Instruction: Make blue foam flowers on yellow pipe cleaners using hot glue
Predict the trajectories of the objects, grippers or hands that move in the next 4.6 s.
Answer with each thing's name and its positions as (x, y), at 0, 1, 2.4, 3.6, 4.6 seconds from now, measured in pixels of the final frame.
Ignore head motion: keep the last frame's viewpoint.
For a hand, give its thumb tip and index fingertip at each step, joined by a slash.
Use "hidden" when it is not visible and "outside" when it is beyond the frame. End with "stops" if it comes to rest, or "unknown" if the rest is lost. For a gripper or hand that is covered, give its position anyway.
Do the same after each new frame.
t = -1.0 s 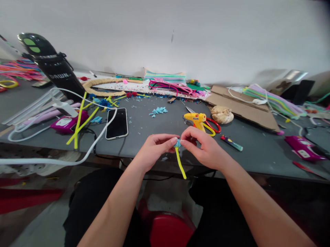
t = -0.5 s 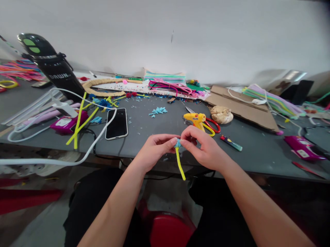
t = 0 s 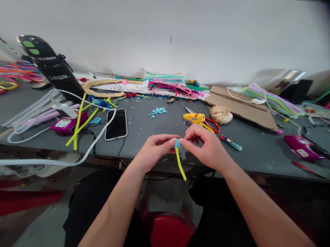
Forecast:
blue foam flower on yellow pipe cleaner: (177, 154) (176, 155) (161, 144) (167, 145) (171, 147)
left hand: (177, 141)/(181, 138) (177, 142)/(181, 137) (151, 133)/(158, 128) (160, 135)/(164, 131) (164, 136)/(167, 133)
right hand: (182, 141)/(187, 143) (181, 143)/(182, 145) (157, 112)/(157, 113) (170, 139)/(173, 142) (171, 136)/(172, 137)

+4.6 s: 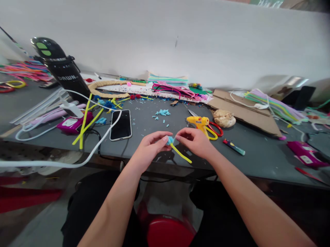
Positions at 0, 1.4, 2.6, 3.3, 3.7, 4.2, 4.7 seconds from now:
blue foam flower on yellow pipe cleaner: (176, 150) (176, 157) (177, 156) (177, 157) (177, 157) (177, 154) (178, 153)
left hand: (169, 138)/(172, 135) (176, 144)/(178, 140) (175, 143)/(178, 138) (176, 145)/(179, 139) (177, 146)/(179, 140) (173, 141)/(176, 135) (175, 142)/(176, 137)
right hand: (176, 138)/(176, 140) (179, 147)/(181, 149) (180, 147)/(180, 145) (180, 148)/(180, 147) (179, 148)/(180, 145) (181, 144)/(180, 142) (179, 143)/(178, 143)

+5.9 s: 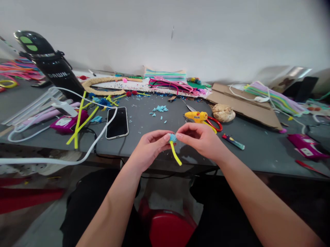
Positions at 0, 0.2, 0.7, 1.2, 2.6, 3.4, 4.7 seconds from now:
blue foam flower on yellow pipe cleaner: (173, 148) (171, 141) (170, 129) (164, 126) (144, 118) (141, 117) (145, 119)
left hand: (171, 136)/(173, 133) (169, 133)/(173, 131) (168, 131)/(172, 136) (162, 129)/(168, 131) (147, 123)/(154, 122) (144, 122)/(152, 122) (133, 118)/(137, 116)
right hand: (177, 137)/(177, 137) (179, 136)/(176, 134) (175, 142)/(172, 134) (175, 146)/(170, 132) (165, 139)/(166, 142) (193, 119)/(193, 122) (229, 114)/(221, 124)

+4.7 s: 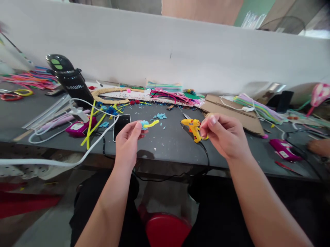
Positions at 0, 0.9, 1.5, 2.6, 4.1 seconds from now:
blue foam flower on yellow pipe cleaner: (149, 125) (156, 128) (159, 128) (166, 135) (168, 138)
left hand: (140, 124)/(143, 123) (145, 123)/(145, 121) (150, 123)/(149, 121) (165, 140)/(165, 129) (168, 140)/(169, 131)
right hand: (207, 122)/(203, 129) outside/(156, 245) (179, 133)/(170, 125) (169, 139)/(167, 137) (171, 140)/(169, 138)

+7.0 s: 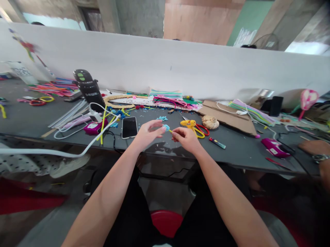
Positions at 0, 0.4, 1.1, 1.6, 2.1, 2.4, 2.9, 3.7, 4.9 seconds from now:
blue foam flower on yellow pipe cleaner: (169, 130) (168, 131) (168, 130) (168, 131) (164, 127) (165, 131) (165, 137) (163, 118) hidden
left hand: (166, 129)/(164, 122) (169, 135)/(170, 127) (168, 133)/(169, 126) (166, 133)/(169, 128) (163, 126)/(156, 122) (155, 127)/(152, 122) (162, 140)/(165, 143) (172, 150)/(168, 153) (160, 119)/(171, 115)
right hand: (172, 133)/(171, 135) (168, 135)/(167, 135) (173, 133)/(168, 129) (170, 134)/(167, 129) (170, 133)/(166, 133) (171, 133)/(169, 139) (168, 135)/(169, 140) (162, 114)/(165, 122) (163, 115)/(162, 106)

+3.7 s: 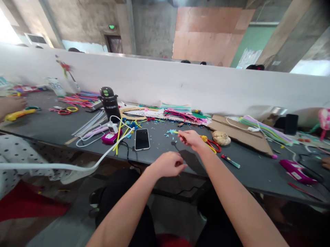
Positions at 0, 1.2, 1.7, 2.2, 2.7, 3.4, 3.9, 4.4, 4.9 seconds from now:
left hand: (186, 166)/(180, 169) (176, 135)/(185, 131) (167, 144)/(183, 136) (156, 154)/(161, 136) (157, 160)/(174, 147) (165, 153)/(164, 148) (181, 159)/(173, 149) (180, 172)/(178, 175) (179, 173)/(180, 176)
right hand: (175, 128)/(178, 136) (180, 131)/(177, 122) (191, 144)/(187, 130) (197, 151)/(188, 138) (175, 154)/(176, 139) (207, 146)/(187, 136) (207, 147)/(182, 133) (199, 172)/(179, 147) (180, 181)/(178, 148)

